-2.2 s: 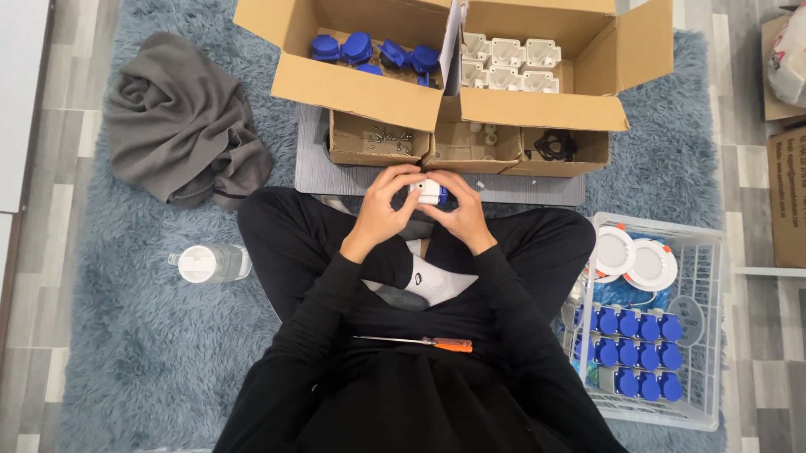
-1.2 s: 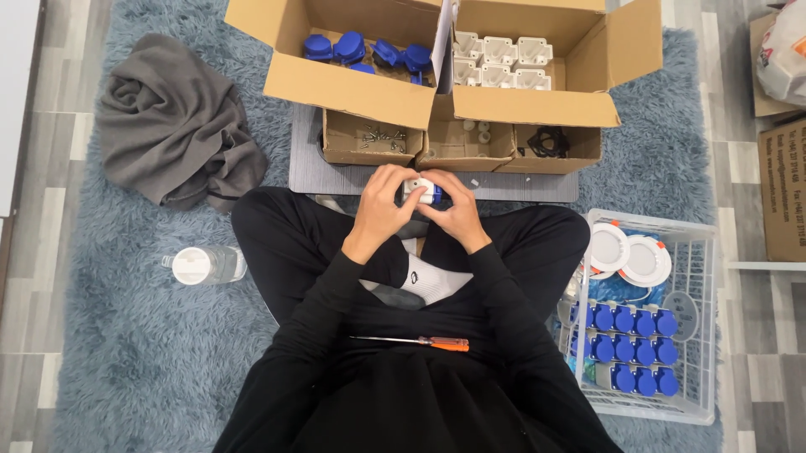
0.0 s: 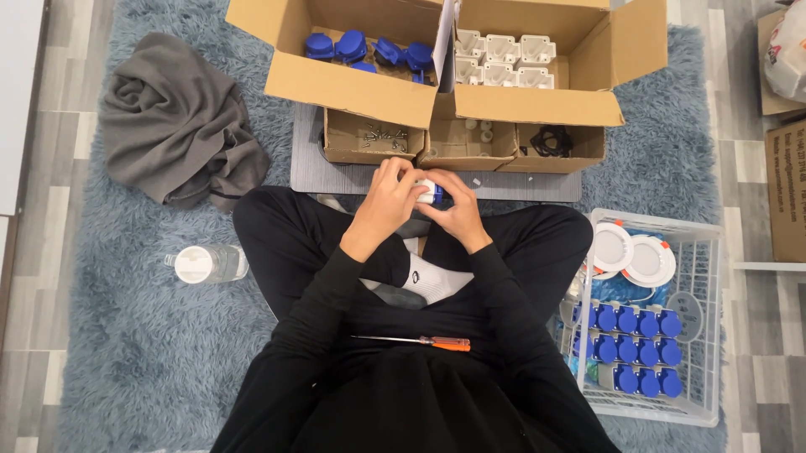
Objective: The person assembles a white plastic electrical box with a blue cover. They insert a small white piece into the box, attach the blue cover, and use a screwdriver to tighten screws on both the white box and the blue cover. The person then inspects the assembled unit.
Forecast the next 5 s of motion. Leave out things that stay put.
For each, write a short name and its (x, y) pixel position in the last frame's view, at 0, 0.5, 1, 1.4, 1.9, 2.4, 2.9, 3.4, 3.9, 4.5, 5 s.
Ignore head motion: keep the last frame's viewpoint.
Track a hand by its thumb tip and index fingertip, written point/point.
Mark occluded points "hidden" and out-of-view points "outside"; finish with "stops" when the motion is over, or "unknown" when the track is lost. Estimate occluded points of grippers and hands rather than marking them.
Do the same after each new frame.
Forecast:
orange-handled screwdriver: (419, 340) (419, 340) (419, 340) (434, 342) (437, 287) (488, 225) (501, 211) (500, 210) (498, 213) stops
left hand: (428, 186)/(423, 176) (466, 152)/(455, 153) (449, 296)/(440, 291) (434, 344)/(429, 333) (436, 298)/(437, 287) (430, 197)/(434, 187) (438, 194)/(440, 168) (435, 196)/(436, 171) (434, 197)/(435, 172) (428, 200)/(435, 167) (425, 198)/(432, 169)
right hand: (413, 201)/(424, 175) (416, 203)/(429, 180) (412, 204)/(426, 171) (438, 222)/(469, 178) (465, 275)/(458, 259) (539, 230)/(533, 223) (556, 220)/(549, 214) (553, 217)/(547, 211) (540, 212)/(532, 212) (536, 207)/(526, 206) (538, 202)/(522, 203)

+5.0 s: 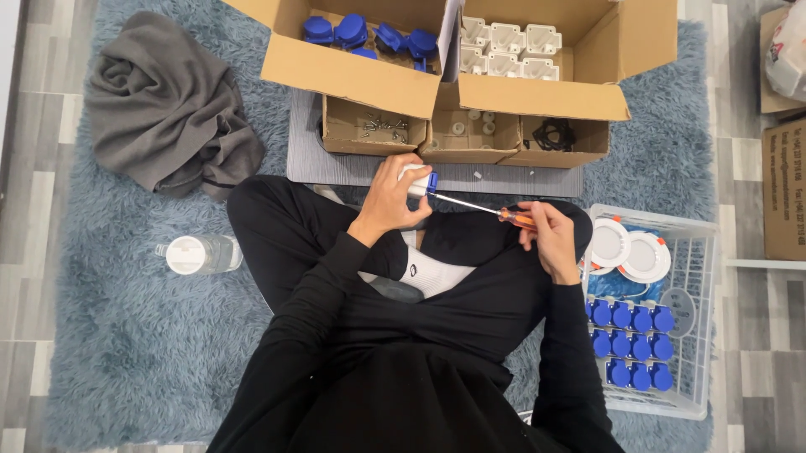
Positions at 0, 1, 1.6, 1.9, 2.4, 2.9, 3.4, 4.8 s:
right hand: (536, 204)/(520, 204) (523, 216)/(526, 202) (529, 210)/(522, 199) stops

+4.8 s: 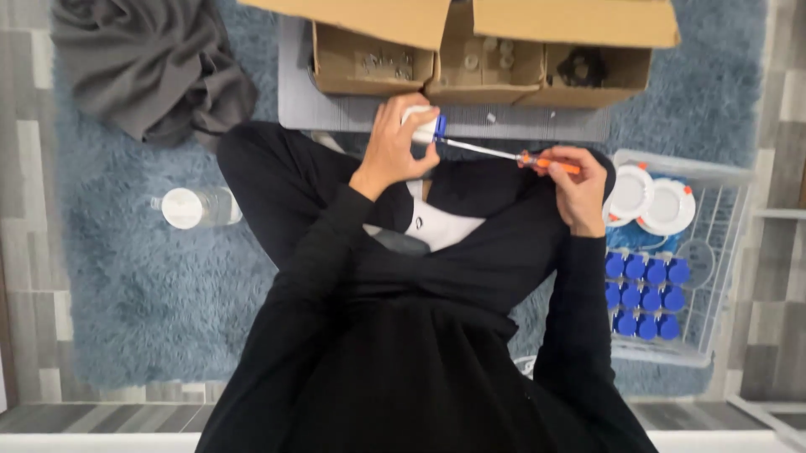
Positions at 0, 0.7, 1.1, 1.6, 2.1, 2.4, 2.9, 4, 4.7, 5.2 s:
white electrical box with blue cover: (424, 123) (426, 125) (426, 127) (426, 126) (433, 133) (435, 137) (426, 131) stops
left hand: (435, 143)/(439, 109) (433, 143)/(437, 110) (437, 145)/(441, 112) (438, 143)/(441, 110) (451, 145)/(457, 125) (451, 128)/(453, 125) (423, 109)/(414, 112) (436, 156)/(440, 135) (440, 146)/(435, 141) (439, 145)/(435, 140)
right hand: (552, 162)/(556, 148) (556, 168)/(559, 154) (560, 156)/(547, 154) (544, 173)/(550, 164) (551, 174)/(557, 167) (556, 172)/(560, 166) (556, 173)/(561, 162) (565, 162)/(559, 153) (560, 159)/(554, 153) (547, 162)/(547, 154)

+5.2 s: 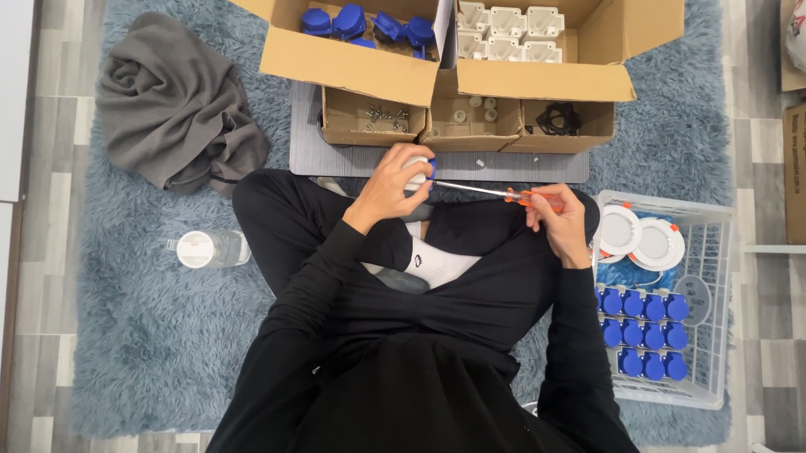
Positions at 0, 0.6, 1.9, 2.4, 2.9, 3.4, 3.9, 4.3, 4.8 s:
left hand: (433, 181)/(429, 176) (426, 185)/(429, 176) (425, 184)/(425, 175) (427, 184)/(426, 173) (430, 182)/(431, 168) (428, 183)/(438, 161) stops
right hand: (536, 195)/(534, 188) (533, 193)/(527, 187) (539, 188)/(533, 186) (547, 186)/(528, 187) (535, 196)/(538, 181) (514, 194)/(515, 214) (516, 212)/(528, 202) (538, 193)/(537, 197) (532, 196)/(542, 180)

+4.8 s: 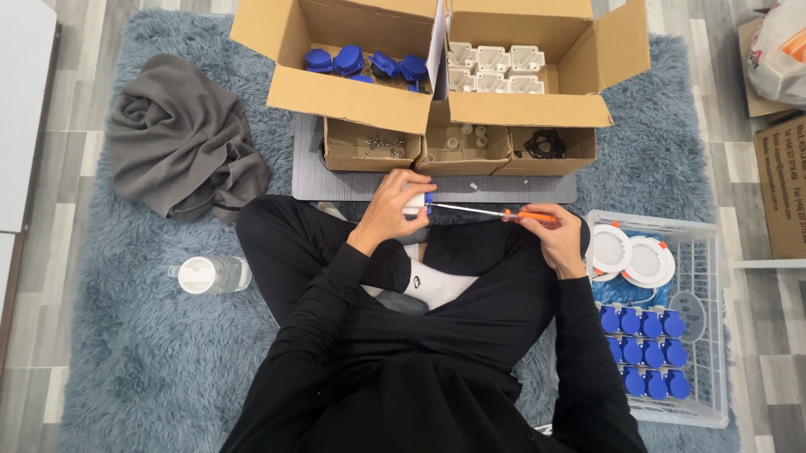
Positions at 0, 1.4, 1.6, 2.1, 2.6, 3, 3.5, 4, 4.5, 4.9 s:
left hand: (425, 208)/(433, 189) (427, 209)/(434, 190) (425, 208)/(433, 189) (430, 202)/(435, 185) (429, 188)/(432, 185) (372, 137)/(372, 130) (429, 209)/(420, 173) (428, 209)/(429, 178) (428, 210)/(430, 197) (429, 203)/(427, 201)
right hand: (519, 220)/(528, 205) (526, 220)/(529, 210) (529, 216)/(522, 203) (541, 216)/(536, 210) (548, 213)/(541, 208) (547, 214)/(542, 207) (546, 213)/(541, 202) (550, 211)/(542, 205) (542, 216)/(534, 210) (544, 216)/(536, 210)

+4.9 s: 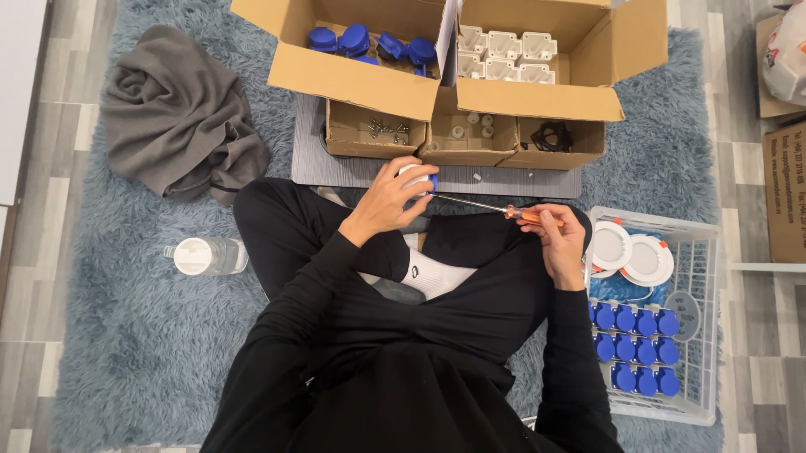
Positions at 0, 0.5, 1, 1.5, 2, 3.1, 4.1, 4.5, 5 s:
left hand: (432, 194)/(430, 191) (431, 194)/(430, 190) (431, 194)/(432, 190) (427, 193)/(433, 188) (424, 196)/(431, 189) (426, 195)/(430, 190) (434, 183)/(437, 182) (388, 133)/(389, 122) (429, 195)/(430, 162)
right hand: (548, 211)/(540, 204) (548, 211)/(541, 204) (550, 203)/(532, 201) (528, 213)/(526, 199) (529, 213)/(529, 203) (532, 211)/(523, 207) (546, 218)/(538, 210) stops

